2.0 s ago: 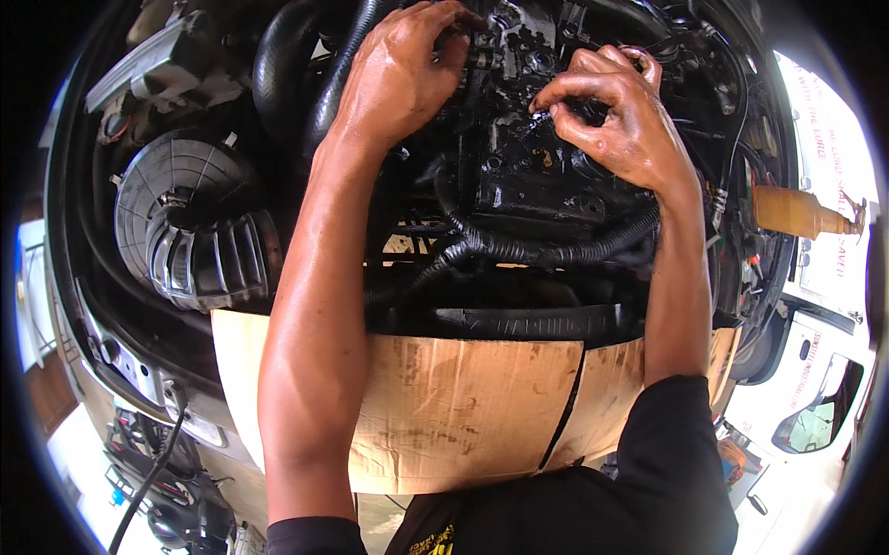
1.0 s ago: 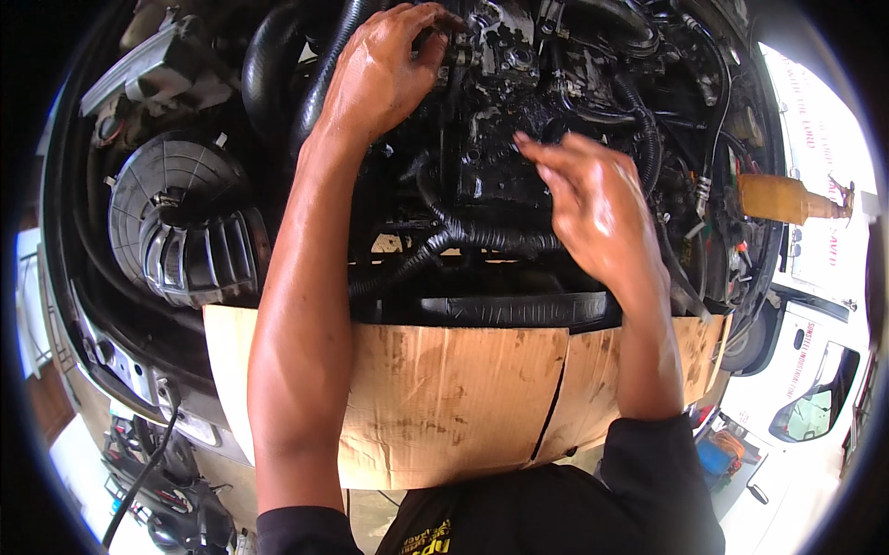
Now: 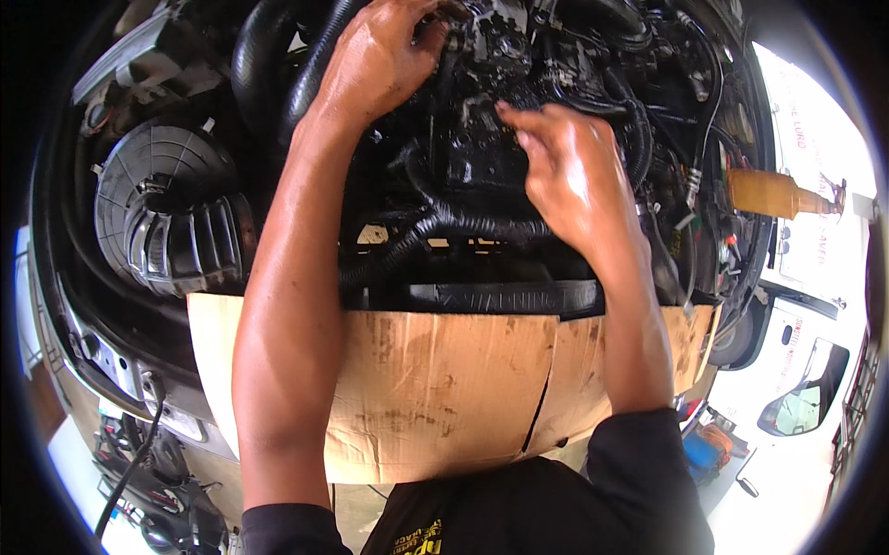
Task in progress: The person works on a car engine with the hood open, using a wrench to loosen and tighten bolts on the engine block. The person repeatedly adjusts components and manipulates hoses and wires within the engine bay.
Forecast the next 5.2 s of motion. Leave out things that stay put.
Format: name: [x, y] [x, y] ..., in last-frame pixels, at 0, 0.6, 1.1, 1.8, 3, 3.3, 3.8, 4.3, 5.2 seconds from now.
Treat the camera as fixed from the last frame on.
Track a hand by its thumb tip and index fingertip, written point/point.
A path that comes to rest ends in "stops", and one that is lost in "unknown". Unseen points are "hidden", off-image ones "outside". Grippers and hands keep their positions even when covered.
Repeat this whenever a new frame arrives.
long thin metal blade tool (feeler gauge): hidden hidden [647, 117] hidden [504, 36] [494, 38] [487, 33] [482, 41] [488, 41]
left hand: [434, 22]/[434, 2] [429, 24]/[427, 1] [430, 21]/[437, 4] [445, 23]/[451, 13] [484, 85]/[479, 71] [474, 93]/[468, 78] [468, 82]/[458, 63] [461, 82]/[449, 71] [467, 100]/[458, 82]
right hand: [544, 146]/[524, 124] [550, 141]/[525, 122] [556, 137]/[529, 120] [519, 81]/[497, 85] [485, 54]/[492, 13] [479, 66]/[473, 37] [486, 53]/[498, 35] [480, 50]/[498, 40] [476, 62]/[479, 68]

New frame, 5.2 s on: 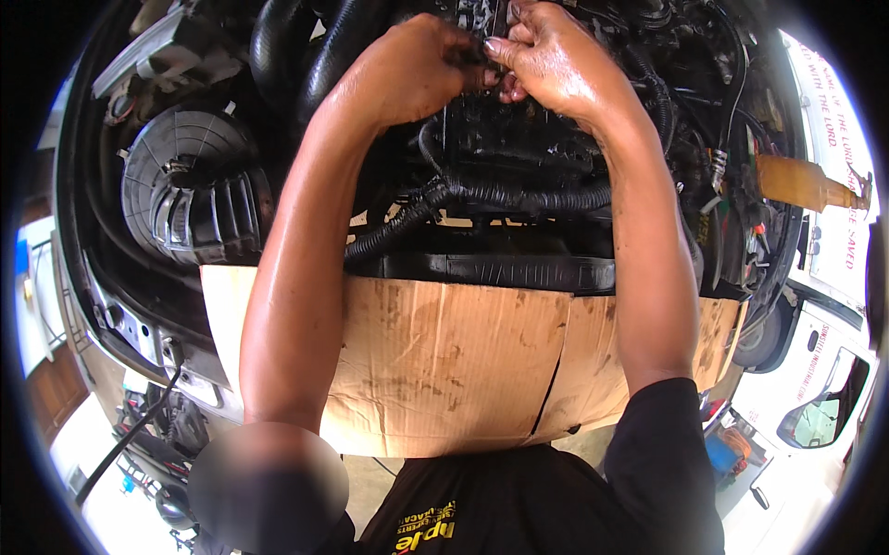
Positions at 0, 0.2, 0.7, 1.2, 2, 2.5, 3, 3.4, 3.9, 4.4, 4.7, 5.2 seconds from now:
long thin metal blade tool (feeler gauge): [500, 17] [513, 11] [511, 11] [507, 18] [681, 107] [693, 144] [679, 150] [675, 150] [675, 146] [674, 150] [671, 158] [676, 159]
left hand: [482, 75]/[474, 58] [490, 61]/[478, 39] [477, 63]/[476, 52] [494, 69]/[484, 49] [552, 109]/[558, 91] [518, 14]/[494, 2] [513, 78]/[521, 51] [478, 83]/[492, 54] [488, 78]/[501, 51] [490, 79]/[505, 52] [495, 79]/[502, 51] [494, 83]/[500, 60]
right hand: [489, 37]/[493, 43] [507, 29]/[513, 21] [496, 38]/[504, 20] [503, 36]/[511, 20] [594, 111]/[608, 116] [608, 116]/[621, 131] [585, 124]/[610, 140] [588, 129]/[608, 140] [589, 129]/[609, 136] [589, 123]/[615, 139] [586, 123]/[612, 142] [573, 118]/[598, 138]

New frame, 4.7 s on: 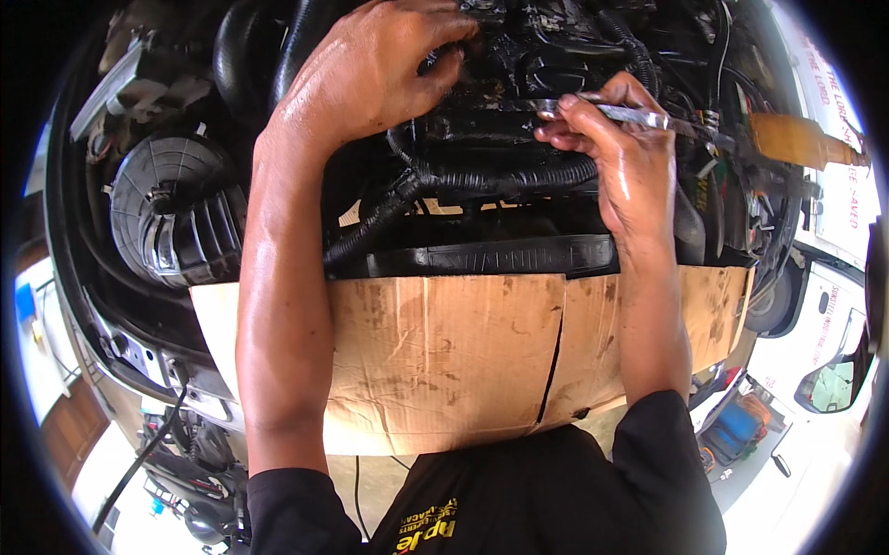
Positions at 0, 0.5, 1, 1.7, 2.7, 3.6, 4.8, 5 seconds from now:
long thin metal blade tool (feeler gauge): [656, 121] [661, 121] [656, 135] [661, 149] [613, 254] [617, 241] [607, 220] [619, 254]
left hand: [455, 60]/[460, 31] [454, 64]/[460, 41] [451, 60]/[459, 36] [443, 57]/[453, 29] [435, 41]/[446, 15] [440, 42]/[451, 20] [435, 39]/[445, 18] [430, 44]/[440, 22]
right hand: [558, 93]/[590, 110] [543, 89]/[573, 108] [524, 84]/[551, 103] [532, 112]/[521, 100] [515, 129]/[503, 102] [505, 119]/[506, 89] [494, 111]/[493, 78] [501, 128]/[499, 95]

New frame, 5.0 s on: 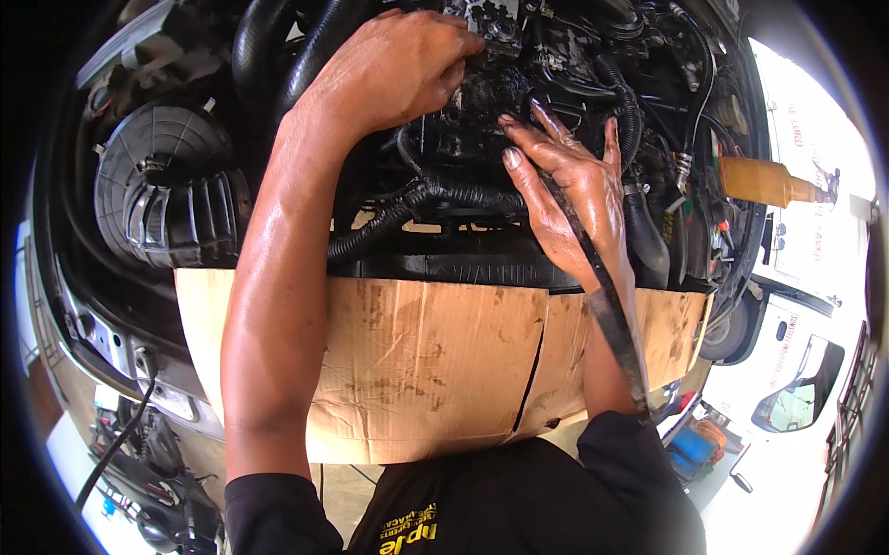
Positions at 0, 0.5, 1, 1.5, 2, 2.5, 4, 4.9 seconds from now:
long thin metal blade tool (feeler gauge): [597, 271] [585, 226] [588, 271] [586, 236] [587, 270] [585, 248] [559, 280] [449, 305]
right hand: [503, 150]/[503, 119] [501, 127]/[506, 99] [502, 152]/[507, 119] [504, 139]/[506, 105] [502, 151]/[510, 113] [502, 148]/[514, 109] [498, 160]/[516, 114] [481, 162]/[504, 126]

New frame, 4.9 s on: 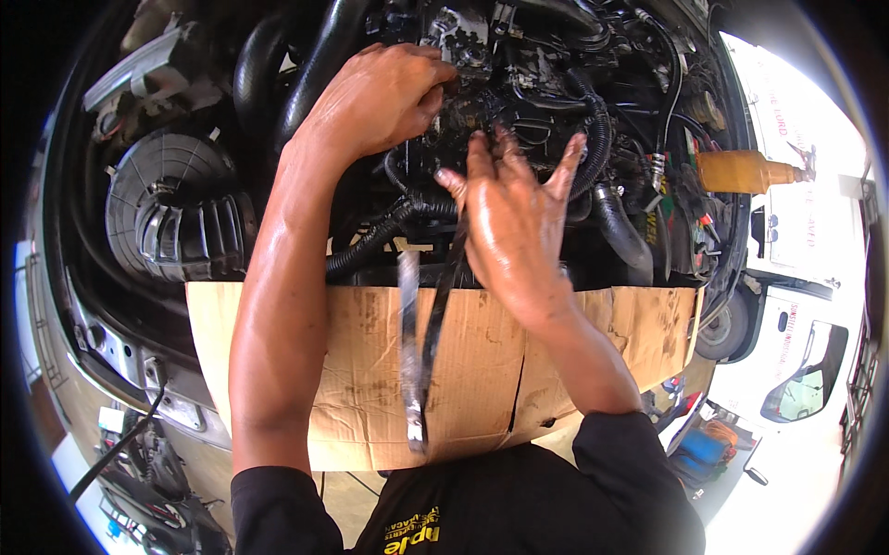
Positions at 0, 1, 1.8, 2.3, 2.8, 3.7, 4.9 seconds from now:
long thin metal blade tool (feeler gauge): [438, 312] [410, 285] [443, 305] [461, 308] [465, 317] [481, 307] [559, 281]
left hand: [428, 90]/[443, 68] [423, 288]/[433, 296] [447, 315]/[460, 324] [466, 315]/[480, 319] [470, 337]/[488, 337] [481, 325]/[495, 329] [585, 295]/[585, 302]
right hand: [459, 179]/[479, 145] [459, 188]/[481, 134] [472, 212]/[486, 160] [480, 208]/[488, 159] [474, 228]/[483, 178] [495, 212]/[503, 161] [544, 198]/[537, 152]

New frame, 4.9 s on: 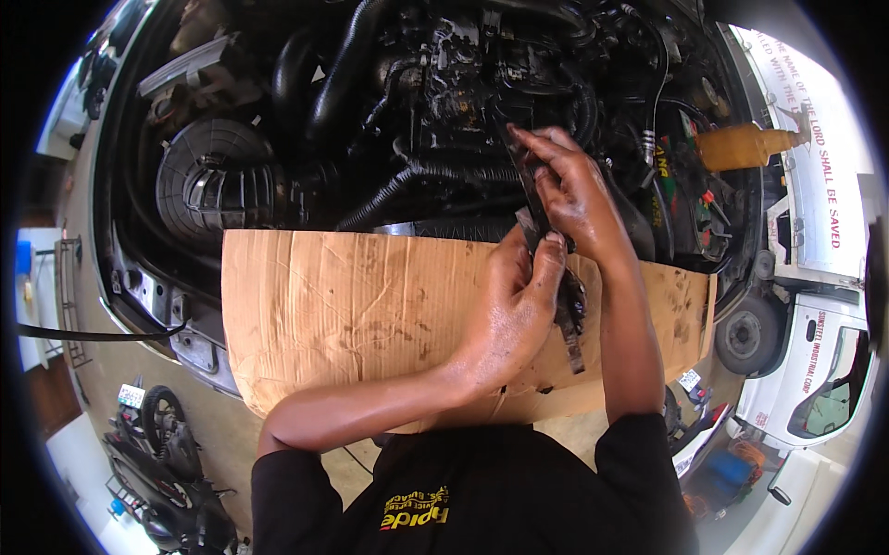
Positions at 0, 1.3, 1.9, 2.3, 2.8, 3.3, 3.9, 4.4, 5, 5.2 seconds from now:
long thin metal blade tool (feeler gauge): [542, 233] [479, 208] [472, 204] [462, 196] [481, 229] [480, 206] [481, 200] [492, 222] [497, 226] [490, 203]
left hand: [555, 232]/[563, 246] [458, 189]/[481, 186] [450, 177]/[473, 181] [434, 161]/[461, 171] [440, 180]/[471, 194] [448, 183]/[482, 187] [441, 168]/[483, 180] [448, 173]/[490, 188] [456, 178]/[500, 199] [448, 166]/[490, 185]
right hand: [531, 167]/[521, 127] [472, 145]/[480, 123] [466, 138]/[480, 119] [471, 135]/[480, 120] [470, 140]/[481, 123] [471, 138]/[480, 123] [468, 139]/[480, 122] [473, 147]/[481, 129] [468, 146]/[476, 131] [472, 134]/[476, 122]

